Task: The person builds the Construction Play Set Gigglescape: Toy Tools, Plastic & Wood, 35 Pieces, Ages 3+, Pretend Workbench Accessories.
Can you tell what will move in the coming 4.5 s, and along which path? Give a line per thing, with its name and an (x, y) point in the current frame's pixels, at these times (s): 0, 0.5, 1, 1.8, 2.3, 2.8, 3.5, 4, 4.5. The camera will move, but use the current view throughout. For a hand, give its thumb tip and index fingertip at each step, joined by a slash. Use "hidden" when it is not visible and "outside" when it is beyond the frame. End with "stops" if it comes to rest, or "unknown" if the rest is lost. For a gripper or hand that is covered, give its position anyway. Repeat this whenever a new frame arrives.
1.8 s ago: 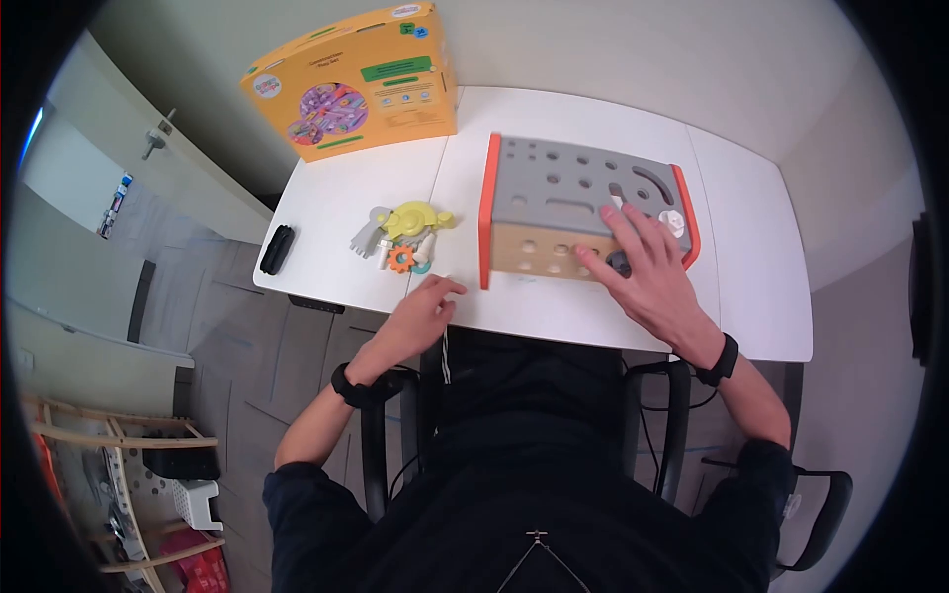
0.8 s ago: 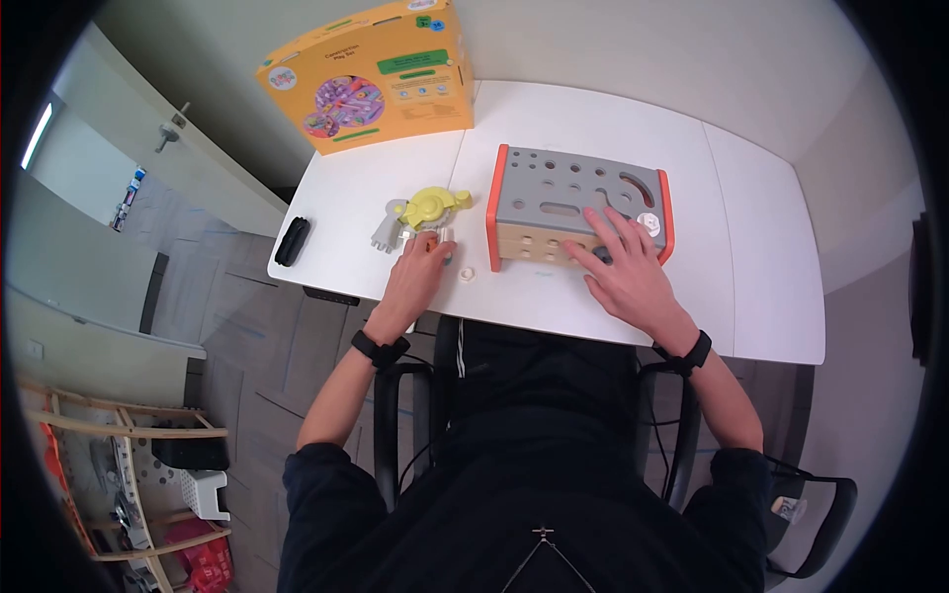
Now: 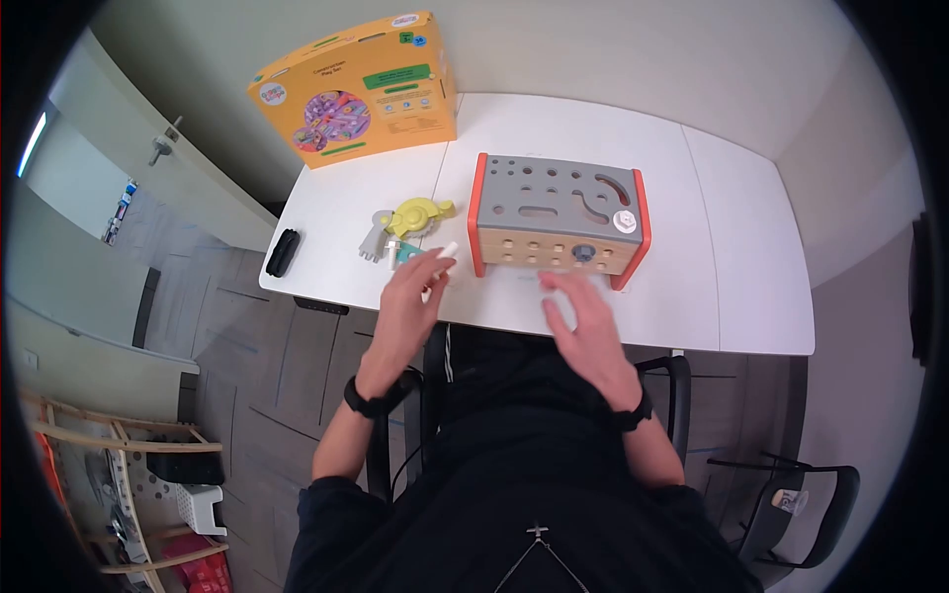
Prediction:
orange toy gear: hidden hidden (518, 300) (543, 294) (537, 281) (532, 267) (532, 248) stops
white toy bolt: (446, 254) (529, 323) (551, 318) (534, 300) (534, 279) (532, 263) (534, 256) stops
left hand: (444, 281)/(451, 263) (510, 336)/(526, 303) (520, 314)/(522, 280) (522, 289)/(534, 274) (527, 284)/(539, 259) (532, 276)/(527, 214) (536, 258)/(523, 216) (533, 259)/(524, 216) (532, 236)/(531, 198)
right hand: (546, 308)/(541, 274) (514, 330)/(519, 294) (574, 314)/(537, 305) (534, 309)/(546, 285) (534, 293)/(539, 269) (534, 281)/(536, 262) (541, 263)/(546, 242) (557, 271)/(556, 226) (567, 250)/(545, 218)

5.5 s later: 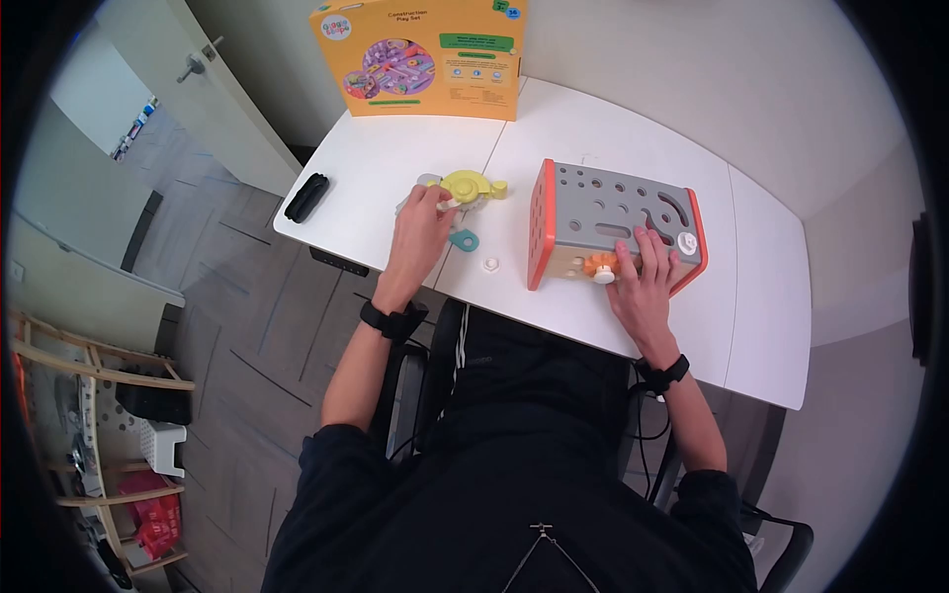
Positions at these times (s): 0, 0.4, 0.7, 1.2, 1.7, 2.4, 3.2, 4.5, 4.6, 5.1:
wooden toy workbench with red ends: (614, 227) (617, 229) (620, 229) (620, 209) (632, 267) (648, 255) (646, 211) (619, 260) (620, 258) (624, 247)
orange toy gear: (599, 267) (599, 267) (599, 267) (657, 236) (673, 286) (698, 262) (687, 196) hidden hidden hidden
white toy bolt: (603, 276) (603, 276) (603, 276) (666, 242) (685, 292) (711, 269) (698, 196) (590, 227) stops
white toy bolt: (446, 205) (524, 184) (537, 187) (575, 137) (549, 183) (563, 159) (550, 126) (548, 269) stops
left hand: (454, 210)/(447, 197) (517, 182)/(509, 179) (529, 200)/(528, 188) (513, 191)/(544, 132) (532, 293)/(568, 225) (562, 254)/(577, 202) (533, 215)/(537, 157) (548, 255)/(538, 223) (556, 247)/(540, 222) (493, 264)/(490, 249)
right hand: (617, 276)/(616, 243) (617, 274)/(616, 242) (616, 273)/(616, 241) (630, 275)/(678, 212) (651, 326)/(706, 243) (667, 322)/(726, 228) (681, 285)/(711, 170) (686, 295)/(676, 301) (688, 291)/(679, 298) (713, 288)/(725, 260)

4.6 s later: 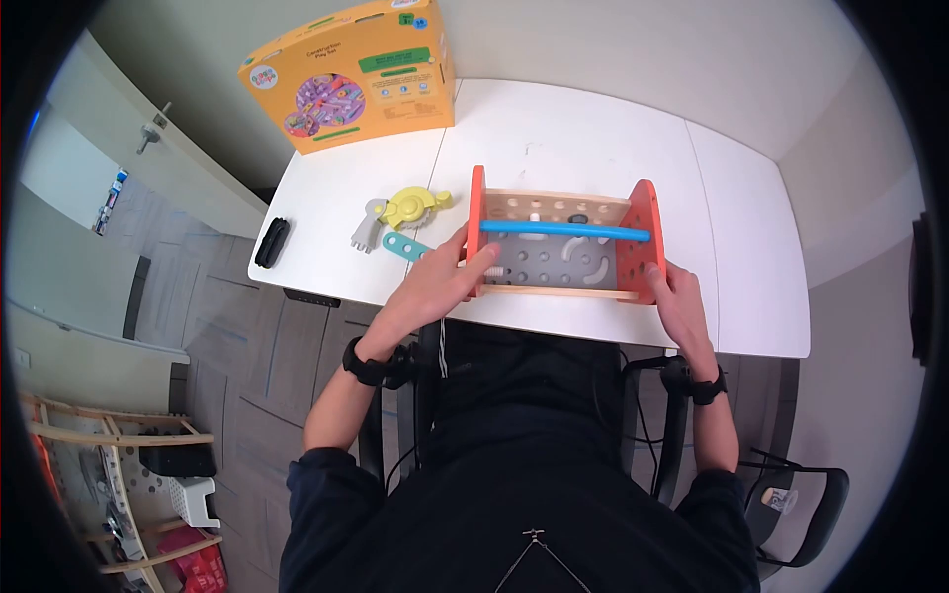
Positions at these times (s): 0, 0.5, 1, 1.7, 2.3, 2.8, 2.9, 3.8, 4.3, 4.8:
white toy nut: hidden hidden (451, 267) (534, 258) (531, 266) (513, 275) (512, 273) stops
left hand: (493, 250)/(480, 226) (449, 275)/(443, 261) (474, 270)/(455, 255) (470, 226)/(447, 197) (492, 268)/(470, 208) (496, 292)/(470, 226) (498, 292)/(472, 224) (512, 269)/(477, 221) (466, 259)/(472, 246) (475, 263)/(483, 260)
right hand: (651, 265)/(645, 273) (671, 258)/(681, 225) (543, 293)/(543, 280) (537, 268)/(540, 254) (535, 278)/(539, 264) (517, 278)/(520, 269) (515, 276)/(520, 267) stops

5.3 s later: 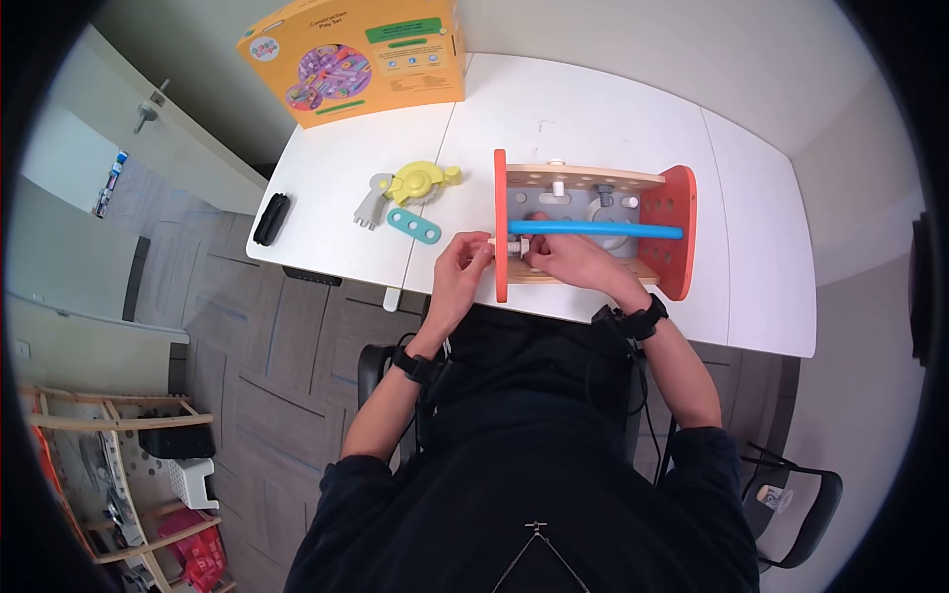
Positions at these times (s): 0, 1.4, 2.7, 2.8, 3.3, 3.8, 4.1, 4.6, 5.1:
left hand: (488, 247)/(490, 238) (491, 249)/(493, 244) (506, 276)/(492, 238) stops

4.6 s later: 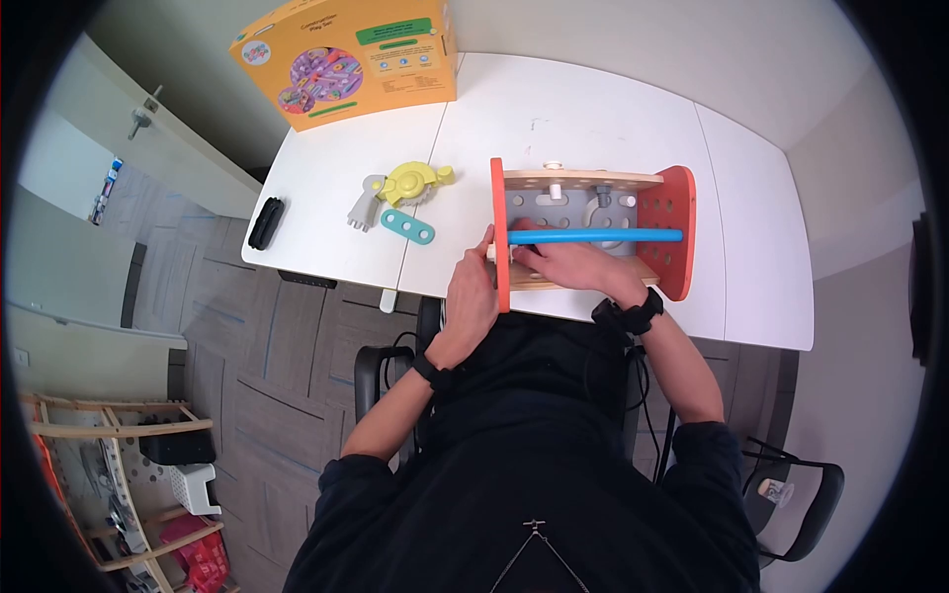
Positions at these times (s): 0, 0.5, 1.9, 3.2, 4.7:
white toy bolt: (494, 254) (494, 253) (497, 253) (494, 253) (527, 249)
left hand: (496, 273)/(485, 232) (499, 273)/(486, 231) (499, 273)/(485, 231) (498, 279)/(492, 246) (466, 221)/(486, 206)
right hand: (518, 256)/(520, 241) (515, 259)/(517, 241) (512, 266)/(511, 241) (513, 257)/(521, 254) (689, 241)/(691, 211)

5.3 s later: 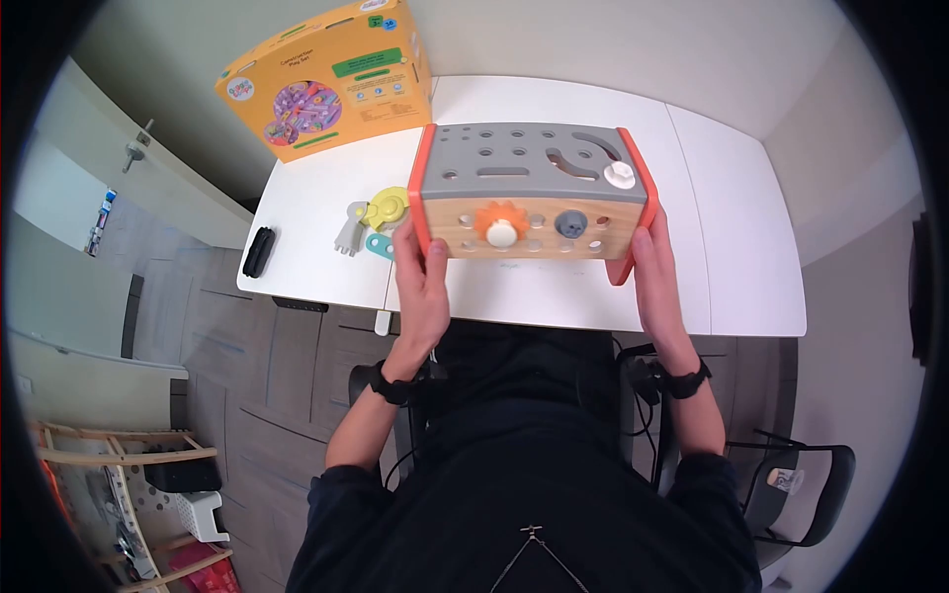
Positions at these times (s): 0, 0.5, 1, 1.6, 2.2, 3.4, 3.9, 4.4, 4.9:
wooden toy workbench with red ends: (531, 193) (529, 216) stops
orange toy gear: (501, 224) (506, 257) stops
white toy bolt: (501, 233) (506, 265) stops
yellow and gray toy circular saw: (378, 211) (378, 211) (383, 209) (375, 154) (443, 138) (460, 187) (456, 165) stops
teal three-hole plank: (381, 246) (381, 246) (381, 246) (381, 246) (381, 246) (381, 246) (389, 251) (429, 218) (455, 220)
left hand: (433, 240)/(422, 213) (451, 269)/(441, 249) (377, 242)/(381, 221) (376, 176)/(373, 168) (481, 152)/(462, 119) (418, 197)/(439, 130) (365, 257)/(381, 235) (410, 239)/(422, 206) (438, 229)/(442, 196)
right hand: (626, 232)/(642, 189) (627, 230)/(623, 220) (629, 232)/(626, 219) (641, 208)/(654, 174) (532, 193)/(525, 177) (469, 248)/(504, 270) (477, 156)/(499, 210) (497, 240)/(501, 212) (497, 242)/(506, 213)

